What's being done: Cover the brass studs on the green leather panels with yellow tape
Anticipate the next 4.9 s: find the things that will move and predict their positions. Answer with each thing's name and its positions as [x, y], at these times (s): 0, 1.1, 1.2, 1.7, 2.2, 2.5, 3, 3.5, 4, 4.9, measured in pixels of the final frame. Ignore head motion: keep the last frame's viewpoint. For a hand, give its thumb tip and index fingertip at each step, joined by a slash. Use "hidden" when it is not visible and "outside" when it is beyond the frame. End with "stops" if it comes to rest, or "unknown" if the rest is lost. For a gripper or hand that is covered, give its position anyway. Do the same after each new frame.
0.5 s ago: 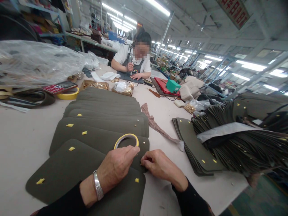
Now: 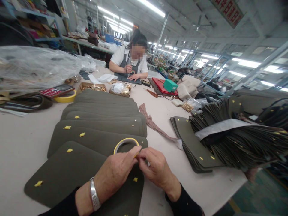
yellow tape roll: [126, 148] [125, 144] [125, 144] [123, 144] [118, 151] [121, 144] [118, 148] [116, 144] [115, 141] [114, 140]
green leather panel: [99, 143] [99, 143] [99, 143] [99, 143] [98, 146] [95, 151] [83, 152] stops
green leather panel: [101, 132] [101, 132] [101, 132] [101, 132] [101, 132] [101, 132] [101, 132] [101, 132] [101, 132] [95, 135]
left hand: [135, 160]/[140, 148] [133, 157]/[133, 158] [133, 158]/[133, 158] [131, 156]/[132, 158] [125, 161]/[129, 162] [130, 154]/[134, 152] [129, 157]/[133, 144] [127, 158]/[127, 164] [123, 152]/[124, 154] [123, 148]/[124, 150]
right hand: [142, 159]/[136, 160] [142, 143]/[142, 146] [142, 143]/[141, 146] [143, 145]/[140, 147] [142, 145]/[140, 147] [141, 154]/[138, 155] [135, 155]/[130, 158] [133, 149]/[134, 153] [135, 144]/[132, 147] [133, 144]/[131, 146]

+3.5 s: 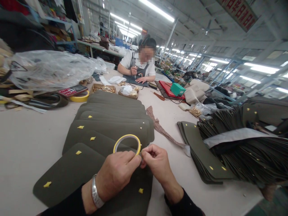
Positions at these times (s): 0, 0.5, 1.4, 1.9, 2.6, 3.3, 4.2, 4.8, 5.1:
yellow tape roll: [127, 146] [124, 142] [123, 141] [123, 145] [127, 147] [127, 144] [122, 144] [128, 147] [130, 148]
green leather panel: [109, 134] [109, 134] [107, 135] [107, 138] [107, 138] [107, 138] [104, 140] [98, 146] [98, 146]
left hand: [138, 161]/[137, 167] [131, 154]/[132, 156] [131, 150]/[132, 152] [132, 151]/[139, 143] [135, 153]/[139, 150] [134, 156]/[135, 158] [129, 153]/[132, 155] [137, 156]/[142, 142] [137, 158]/[142, 151]
right hand: [142, 152]/[143, 156] [143, 147]/[140, 150] [141, 146]/[139, 149] [143, 152]/[138, 155] [144, 155]/[139, 157] [145, 141]/[142, 144] [144, 140]/[141, 141] [143, 155]/[138, 153] [144, 156]/[140, 159]

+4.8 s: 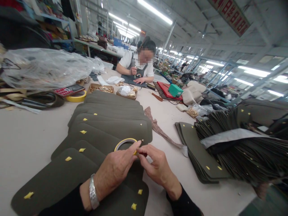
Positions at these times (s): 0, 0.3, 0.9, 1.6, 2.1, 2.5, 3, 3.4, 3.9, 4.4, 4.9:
yellow tape roll: [126, 148] [128, 149] [126, 145] [124, 143] [117, 139] [123, 142] [125, 144] [127, 143] [124, 143] [123, 143] [122, 143]
green leather panel: [107, 133] [107, 133] [107, 133] [107, 133] [102, 133] [102, 140] [102, 140] [102, 140] [102, 140] [102, 140] [99, 144]
left hand: [135, 157]/[140, 142] [136, 159]/[140, 152] [134, 153]/[135, 157] [131, 155]/[133, 156] [128, 144]/[129, 146] [131, 150]/[138, 143] [132, 153]/[137, 149] [135, 155]/[135, 159] [131, 157]/[132, 159] [130, 153]/[132, 155] [129, 152]/[134, 152]
right hand: [141, 156]/[136, 154] [142, 157]/[139, 160] [145, 142]/[144, 145] [146, 139]/[146, 135] [143, 140]/[141, 141] [143, 151]/[138, 151] [141, 153]/[136, 156] [142, 143]/[142, 146] [142, 139]/[140, 142] [142, 141]/[140, 142] [142, 150]/[140, 153]

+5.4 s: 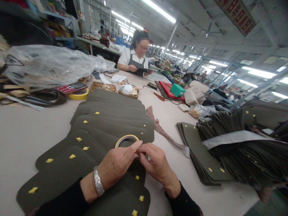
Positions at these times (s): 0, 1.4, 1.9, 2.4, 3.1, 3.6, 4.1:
yellow tape roll: [127, 145] [122, 142] [120, 141] [121, 141] [125, 144] [125, 145] [123, 141]
green leather panel: [108, 133] [108, 133] [108, 133] [103, 137] [106, 138] stops
left hand: [136, 155]/[140, 143] [130, 151]/[133, 154] [128, 151]/[131, 154] [131, 149]/[132, 152] [134, 152]/[140, 140] [134, 153]/[138, 152] [132, 153]/[133, 155]
right hand: [141, 153]/[136, 154] [144, 150]/[141, 152] [140, 151]/[138, 145] [141, 152]/[140, 156] [142, 153]/[138, 148] [143, 153]/[139, 156] [145, 143]/[145, 146]

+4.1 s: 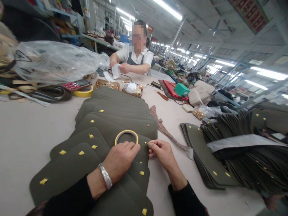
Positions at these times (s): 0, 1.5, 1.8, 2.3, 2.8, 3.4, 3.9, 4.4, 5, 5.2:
green leather panel: [109, 135] [106, 138] stops
green leather panel: [116, 125] [116, 125] [116, 125] [116, 125] [116, 125] [116, 125] [110, 130] [112, 132] stops
left hand: [135, 152]/[137, 154] [134, 151]/[140, 149] [139, 153]/[145, 140] [139, 150]/[139, 154] [134, 154]/[136, 155] [134, 154]/[136, 156] [134, 145]/[136, 147] [140, 150]/[147, 136] [138, 147]/[139, 150] [140, 150]/[139, 156]
right hand: [148, 143]/[148, 145] [147, 152]/[143, 153] [145, 152]/[140, 150] [146, 152]/[143, 154] [151, 142]/[150, 145] [150, 142]/[151, 136] [149, 143]/[145, 144] [148, 147]/[143, 144] [147, 149]/[143, 151] [148, 142]/[148, 143]

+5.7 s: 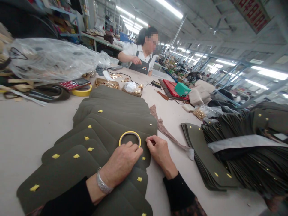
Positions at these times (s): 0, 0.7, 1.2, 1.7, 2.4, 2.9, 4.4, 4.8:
yellow tape roll: [130, 141] [127, 140] [130, 140] [129, 140] [128, 138] [128, 139] [131, 140] [136, 139]
left hand: [136, 155]/[137, 157] [133, 151]/[135, 154] [139, 149]/[145, 140] [138, 149]/[142, 146] [135, 151]/[137, 153] [134, 151]/[136, 154] [140, 147]/[142, 148] [143, 149]/[143, 154]
right hand: [148, 140]/[145, 142] [147, 140]/[145, 140] [148, 145]/[144, 143] [146, 148]/[142, 151] [151, 140]/[149, 142] [151, 139]/[153, 133] [149, 147]/[145, 150] [150, 139]/[150, 142]

